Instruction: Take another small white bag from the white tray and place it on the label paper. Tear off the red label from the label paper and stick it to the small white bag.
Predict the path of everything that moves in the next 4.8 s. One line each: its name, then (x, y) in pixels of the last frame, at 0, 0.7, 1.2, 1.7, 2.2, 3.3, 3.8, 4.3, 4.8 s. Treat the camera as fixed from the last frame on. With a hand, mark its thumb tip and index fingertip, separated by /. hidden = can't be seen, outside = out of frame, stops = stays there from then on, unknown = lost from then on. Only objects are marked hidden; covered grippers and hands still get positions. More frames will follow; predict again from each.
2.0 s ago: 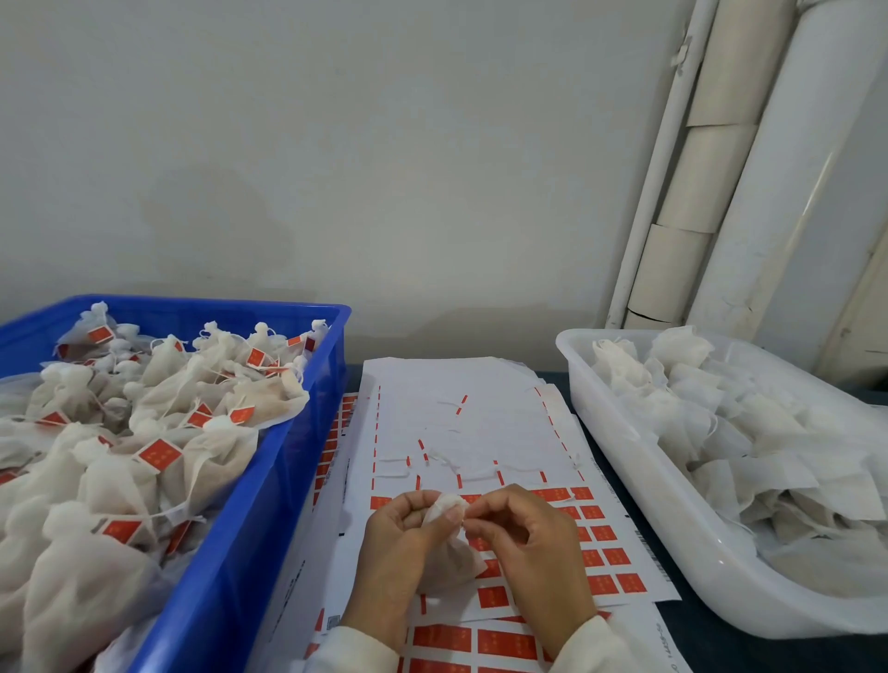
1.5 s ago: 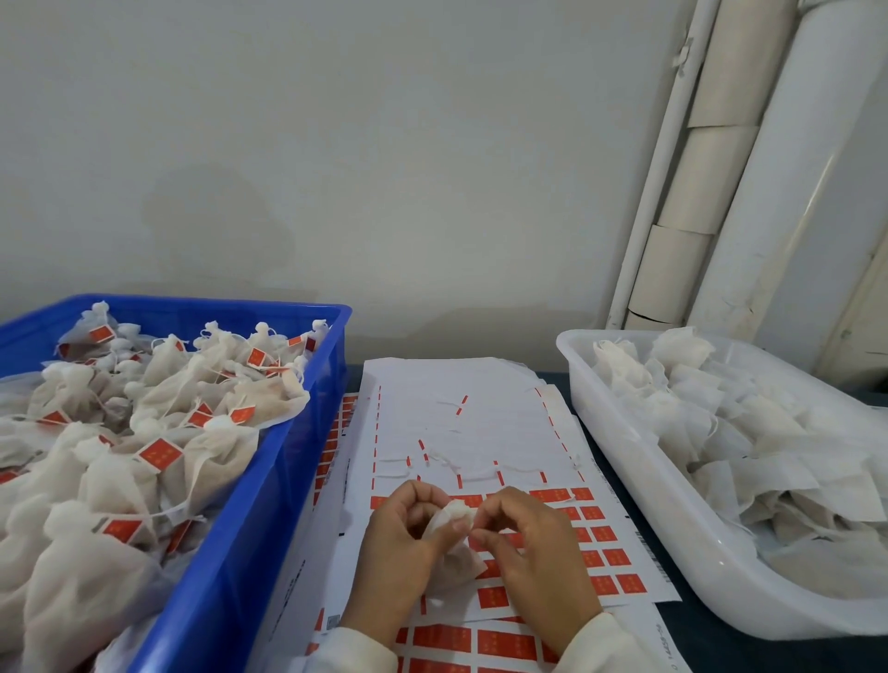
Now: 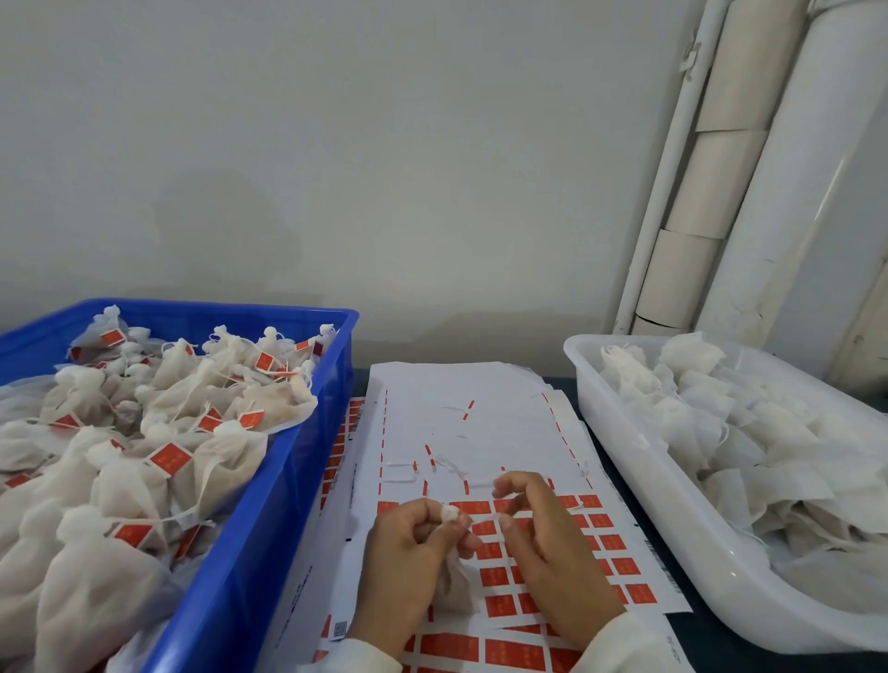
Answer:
small white drawstring bag: (452, 569) (456, 580) (401, 568) (351, 557) (412, 575) (407, 578) (408, 584) (407, 586) (400, 585)
left hand: (461, 505)/(467, 521) (475, 513)/(480, 533) (375, 511)/(368, 506) (373, 514)/(365, 528) (466, 519)/(426, 493) (430, 534)/(432, 509) (439, 536)/(447, 515) (439, 538)/(447, 512) (436, 540)/(438, 513)
right hand: (494, 502)/(491, 494) (479, 519)/(487, 538) (489, 533)/(498, 511) (464, 557)/(495, 503) (470, 537)/(500, 499) (471, 520)/(483, 526) (483, 516)/(495, 525) (500, 505)/(504, 513) (484, 512)/(498, 521)

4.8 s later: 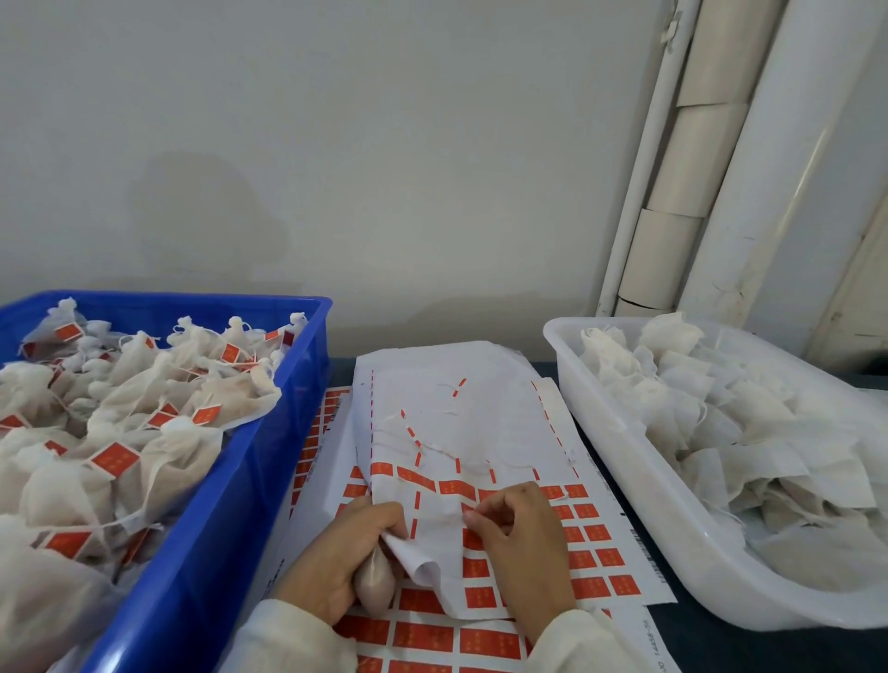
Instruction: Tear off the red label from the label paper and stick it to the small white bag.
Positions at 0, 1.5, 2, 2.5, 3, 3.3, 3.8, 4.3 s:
small white drawstring bag: (373, 579) (443, 566) (442, 569) (443, 571) (445, 573) (446, 581) (454, 569) (460, 574)
red label: (470, 512) (456, 475) (482, 465) (488, 455) (487, 453) (507, 437) (488, 477) (470, 491)
left hand: (411, 531)/(413, 504) (436, 502)/(450, 492) (454, 490)/(456, 491) (461, 482)/(468, 488) (461, 482)/(466, 484) (467, 491)/(480, 504) (455, 480)/(465, 491) (467, 489)/(476, 482)
right hand: (461, 501)/(475, 509) (438, 511)/(448, 513) (476, 487)/(473, 512) (479, 483)/(473, 475) (467, 489)/(467, 504) (494, 471)/(490, 486) (495, 476)/(498, 453) (473, 470)/(479, 460)

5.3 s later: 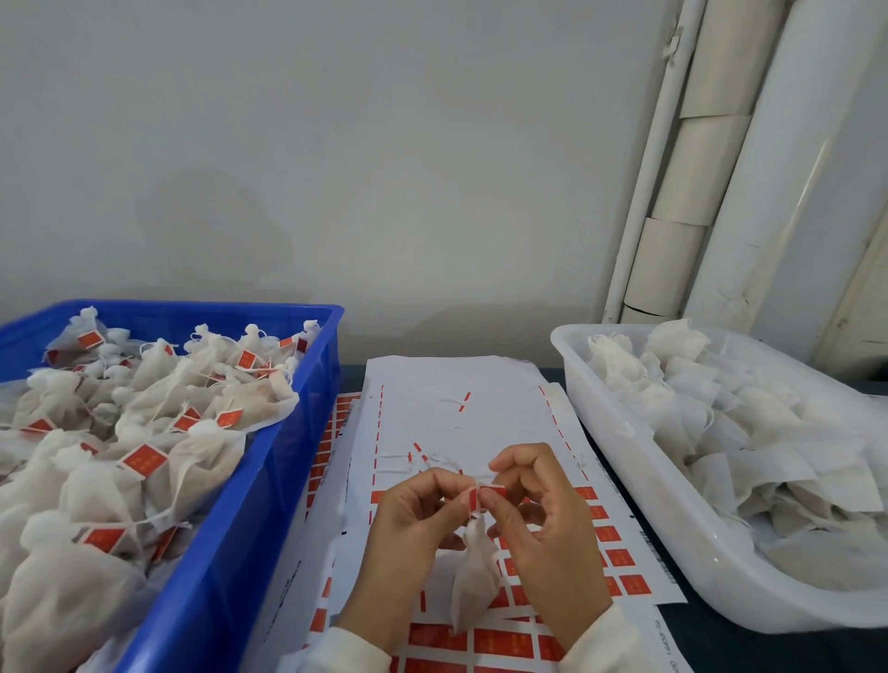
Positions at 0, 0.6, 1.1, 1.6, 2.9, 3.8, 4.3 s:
red label: (480, 497) (481, 488) (474, 489) (495, 484) (492, 487) (496, 498) (488, 499)
left hand: (479, 493)/(488, 495) (478, 488)/(490, 469) (469, 477)/(452, 441) (508, 535)/(481, 485) (490, 492)/(483, 477) (490, 491)/(492, 496) (482, 488)/(488, 503)
right hand: (477, 490)/(489, 473) (490, 480)/(492, 465) (479, 481)/(488, 492) (495, 478)/(493, 484) (486, 483)/(505, 431) (493, 482)/(487, 475) (490, 486)/(487, 508)

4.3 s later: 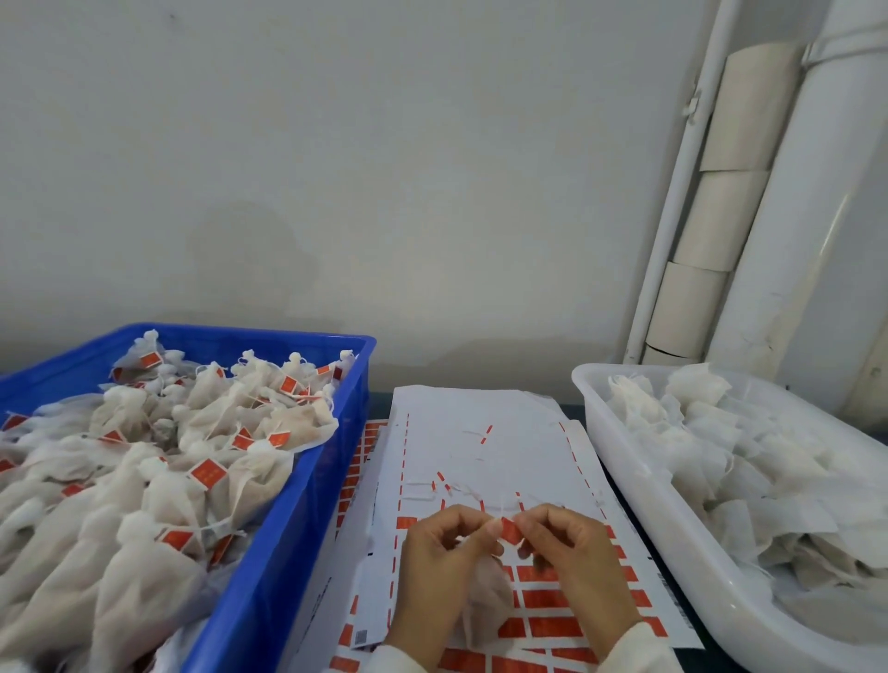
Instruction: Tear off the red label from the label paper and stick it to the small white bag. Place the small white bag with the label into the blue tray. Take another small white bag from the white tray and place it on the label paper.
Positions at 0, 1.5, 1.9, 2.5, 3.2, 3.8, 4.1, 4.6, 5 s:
small white drawstring bag: (486, 597) (189, 528) stops
red label: (509, 530) (213, 467) stops
small white drawstring bag: hidden hidden hidden hidden (746, 552) (736, 564) (736, 539) (742, 520) (748, 521)
right hand: (511, 517)/(508, 539) (176, 520)/(205, 533) (373, 460)/(371, 446) (815, 525)/(804, 516) (746, 541)/(759, 520) (748, 560)/(735, 564) (744, 522)/(730, 525) (758, 515)/(742, 505) (741, 501)/(749, 509)

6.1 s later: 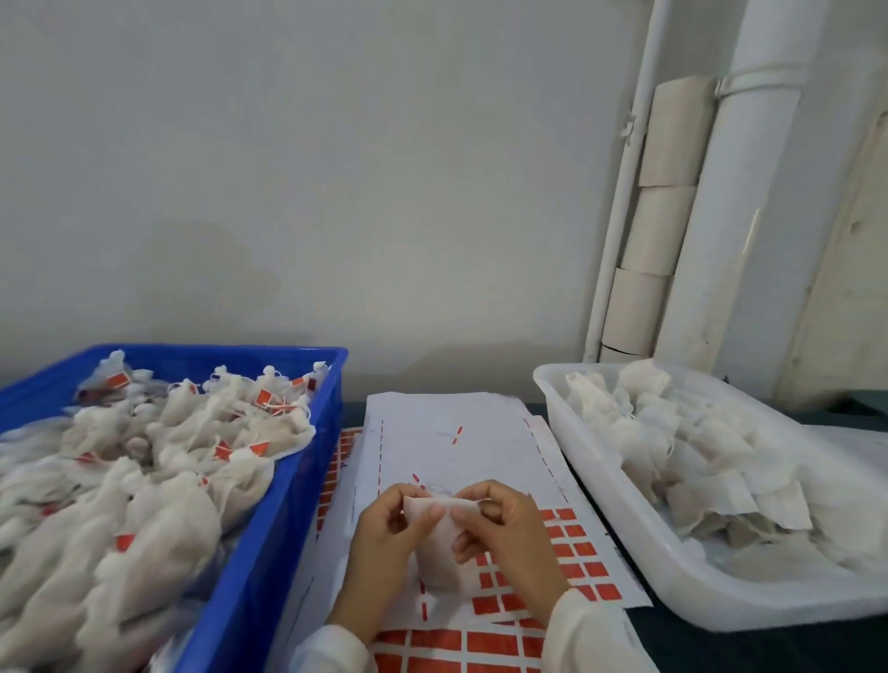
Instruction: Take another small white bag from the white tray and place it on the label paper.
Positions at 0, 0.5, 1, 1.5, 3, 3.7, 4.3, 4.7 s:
small white drawstring bag: (443, 541) (440, 534) (436, 535) (437, 544) (434, 535) (453, 573) (445, 554) (445, 554)
left hand: (441, 506)/(434, 504) (464, 506)/(452, 497) (449, 495)/(448, 499) (455, 504)/(449, 511) (430, 490)/(441, 500) (468, 522)/(482, 537) (440, 504)/(456, 507) (442, 503)/(453, 507)
right hand: (453, 505)/(454, 509) (457, 506)/(450, 519) (463, 503)/(462, 515) (458, 518)/(469, 531) (455, 577)/(442, 566) (467, 517)/(459, 522) (454, 521)/(448, 523) (448, 524)/(450, 526)

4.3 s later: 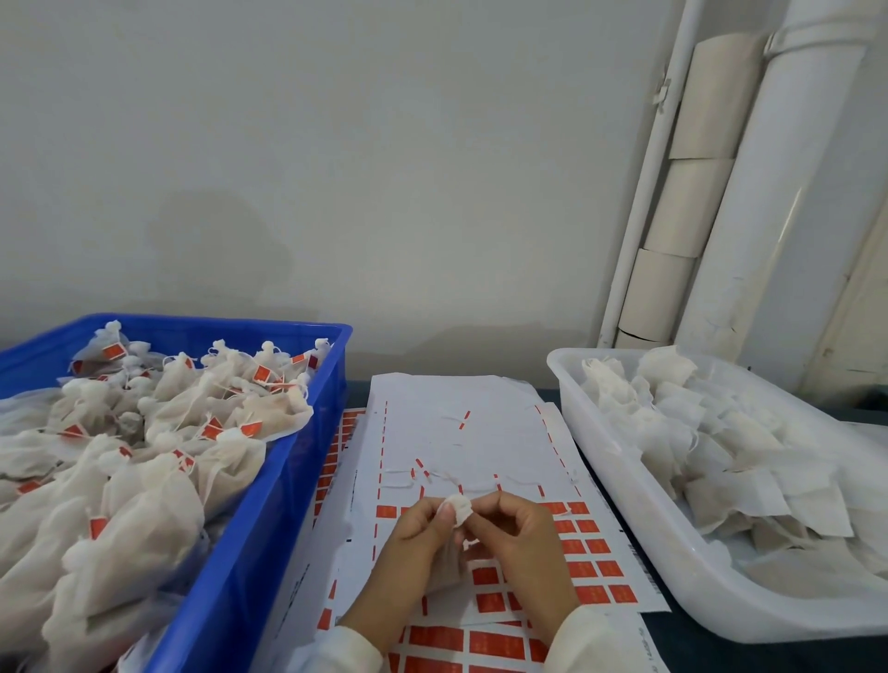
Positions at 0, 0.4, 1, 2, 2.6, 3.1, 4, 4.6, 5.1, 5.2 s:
left hand: (445, 494)/(463, 497) (448, 493)/(459, 498) (472, 510)/(462, 493) (453, 501)/(441, 481) (452, 502)/(442, 488) (457, 505)/(456, 490) (457, 499)/(455, 482) (458, 499)/(460, 507) (451, 499)/(450, 512) (449, 501)/(449, 513)
right hand: (461, 513)/(454, 515) (454, 517)/(455, 518) (461, 514)/(462, 521) (462, 512)/(462, 524) (451, 517)/(455, 512) (465, 514)/(464, 523) (472, 510)/(476, 522) (462, 517)/(468, 523) (481, 502)/(488, 503) (478, 505)/(482, 496)

